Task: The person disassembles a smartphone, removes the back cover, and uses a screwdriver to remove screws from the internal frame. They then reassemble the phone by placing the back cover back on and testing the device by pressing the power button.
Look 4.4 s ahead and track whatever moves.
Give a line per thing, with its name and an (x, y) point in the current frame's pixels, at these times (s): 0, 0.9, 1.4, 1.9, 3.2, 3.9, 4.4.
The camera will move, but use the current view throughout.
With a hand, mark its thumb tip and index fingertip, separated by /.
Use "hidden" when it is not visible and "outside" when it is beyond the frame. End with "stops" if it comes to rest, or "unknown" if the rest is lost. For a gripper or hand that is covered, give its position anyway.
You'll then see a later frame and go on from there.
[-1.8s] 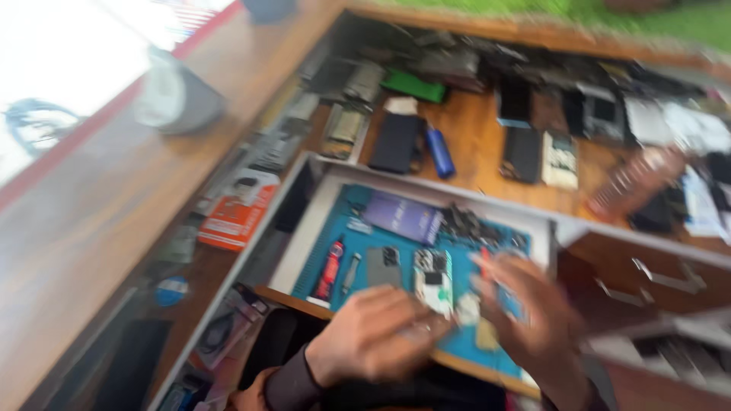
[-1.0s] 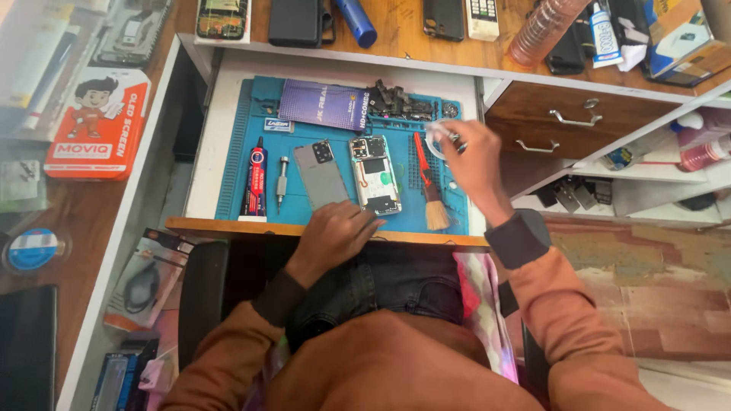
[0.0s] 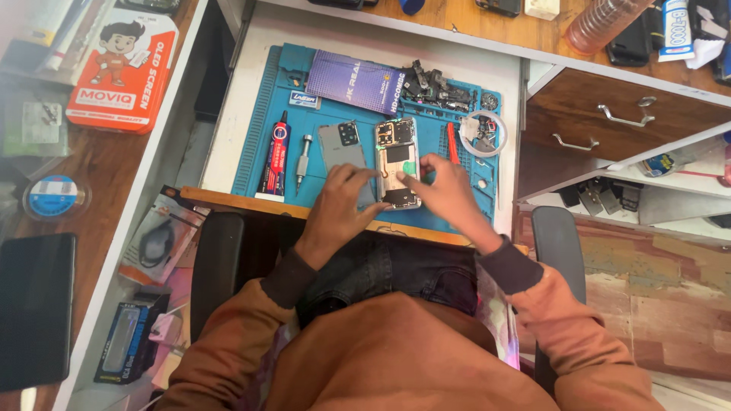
opened smartphone body: (397, 163) (491, 113) (514, 124) (510, 137) (533, 102) (518, 116) (412, 169)
bunch of green rubber bands: hidden (425, 170) (390, 165) (390, 156) (436, 154) (439, 147) (439, 147)
left hand: (386, 210)/(377, 174) (418, 167)/(420, 168) (427, 201)/(424, 154) (435, 173)/(447, 143) (441, 169)/(419, 125) (422, 143)/(435, 102) (375, 192)/(379, 145)
right hand: (399, 178)/(414, 169) (489, 143)/(484, 131) (506, 162)/(500, 147) (511, 174)/(507, 155) (549, 127)/(539, 121) (531, 135)/(525, 131) (424, 180)/(428, 173)

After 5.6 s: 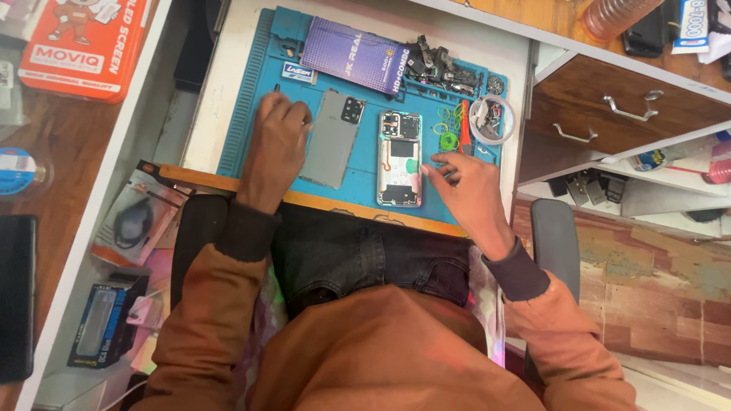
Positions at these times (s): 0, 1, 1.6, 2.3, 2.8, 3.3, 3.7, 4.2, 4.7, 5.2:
opened smartphone body: (400, 159) (397, 163) (370, 138) (348, 157) (355, 169) (358, 171) (366, 177) (368, 178) (375, 188) (381, 195)
blue electric rotary tool: hidden hidden hidden (438, 202) (409, 225) (410, 220) (409, 220) (409, 220) (432, 182) (425, 172)
left hand: (310, 127)/(308, 115) (360, 143)/(353, 120) (384, 137)/(366, 73) (367, 138)/(380, 85) (379, 154)/(387, 121) (383, 155)/(389, 129) (392, 160)/(398, 137) (389, 159)/(397, 134) (369, 143)/(403, 136) (374, 142)/(411, 148)
right hand: (423, 170)/(433, 159) (389, 166)/(413, 111) unknown

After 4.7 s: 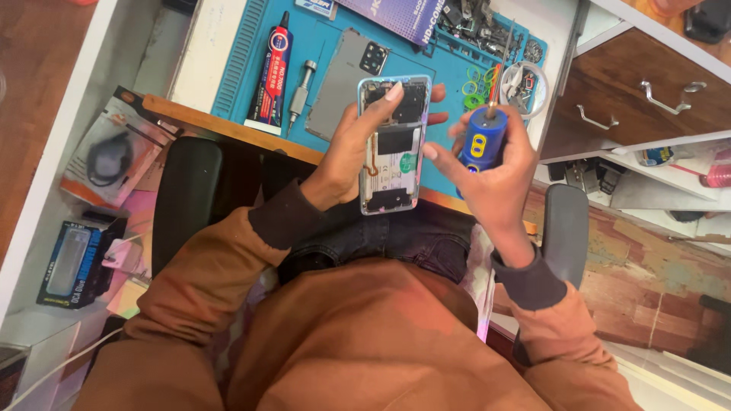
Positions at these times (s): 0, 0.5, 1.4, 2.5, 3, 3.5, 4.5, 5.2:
opened smartphone body: (393, 145) (398, 154) (372, 131) (374, 139) (373, 134) (376, 143) (423, 111) (423, 116)
blue electric rotary tool: (483, 145) (473, 131) (452, 199) outside outside outside stops
silver precision screwdriver: (300, 92) (300, 92) (300, 92) (300, 92) (300, 92) (300, 92) (304, 66) (443, 99)
left hand: (395, 90)/(432, 89) (399, 90)/(438, 104) (326, 58)/(403, 66) (314, 49)/(419, 75) (322, 53)/(405, 75) (374, 87)/(380, 84) (312, 78)/(298, 74) (433, 103)/(444, 80)
right hand: (430, 146)/(467, 119) (433, 129)/(458, 110) (416, 201)/(440, 171) outside unknown

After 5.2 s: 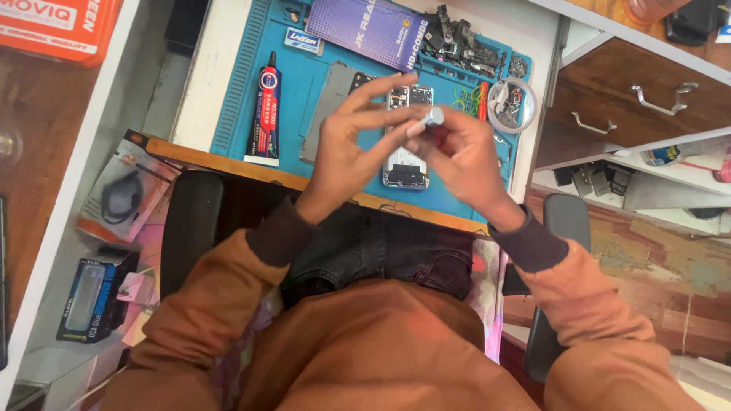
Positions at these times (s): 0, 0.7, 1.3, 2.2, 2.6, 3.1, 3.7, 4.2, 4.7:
silver precision screwdriver: (421, 123) (465, 87) (454, 85) (455, 84) (460, 84) (470, 77) (468, 71) (463, 76) (461, 76)
left hand: (413, 128)/(422, 107) (412, 189)/(407, 96) (410, 199)/(431, 166) (416, 190)/(426, 172) (367, 118)/(370, 97) (383, 127)/(380, 106) (357, 111)/(339, 110) (354, 117)/(334, 114) (353, 116)/(334, 108)
right hand: (410, 142)/(408, 116) (467, 94)/(475, 47) (475, 97)/(455, 53) (475, 96)/(462, 52) (472, 97)/(468, 55) (455, 88)/(494, 39) (458, 80)/(494, 30) (458, 84)/(482, 34) (444, 84)/(462, 44)

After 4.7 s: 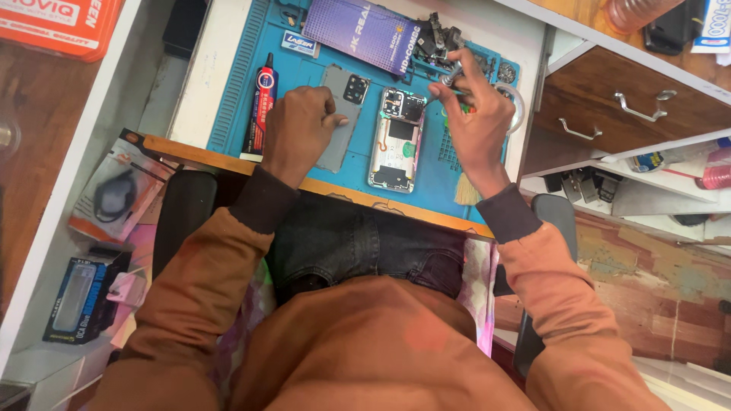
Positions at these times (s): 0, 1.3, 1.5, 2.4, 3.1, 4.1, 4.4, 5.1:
silver precision screwdriver: (449, 80) (442, 81) (452, 81) (461, 65) (448, 73) stops
left hand: (346, 120)/(327, 113) (374, 125)/(365, 123) (380, 128)/(370, 127) (360, 111)/(333, 115) (348, 113)/(322, 118) (350, 104)/(329, 111) (352, 103)/(334, 111) (358, 107)/(342, 112)
right hand: (433, 88)/(449, 49) (458, 93)/(453, 49) (450, 91)/(467, 45) (455, 73)/(490, 27) (433, 82)/(450, 44) (475, 78)/(459, 40) (472, 77)/(457, 43) (461, 84)/(459, 41)

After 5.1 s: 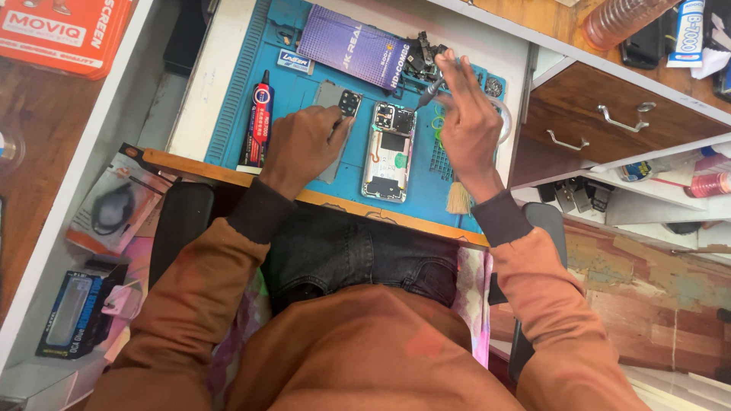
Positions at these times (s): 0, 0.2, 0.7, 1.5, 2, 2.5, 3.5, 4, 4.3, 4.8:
silver precision screwdriver: (432, 91) (437, 84) (425, 90) (427, 90) (422, 87) (413, 86) (447, 87) (379, 124) (375, 116) (377, 107)
left hand: (351, 121)/(335, 126) (356, 123)/(340, 129) (368, 129)/(362, 119) (345, 124)/(321, 125) (338, 125)/(316, 130) (344, 102)/(329, 112) outside unknown
right hand: (449, 99)/(444, 58) (438, 90)/(451, 51) (417, 99)/(452, 55) (425, 98)/(446, 56) (408, 94)/(423, 61) (439, 97)/(418, 55) (435, 97)/(476, 52) (370, 132)/(364, 114) (369, 117)/(361, 110) (363, 113)/(362, 105)

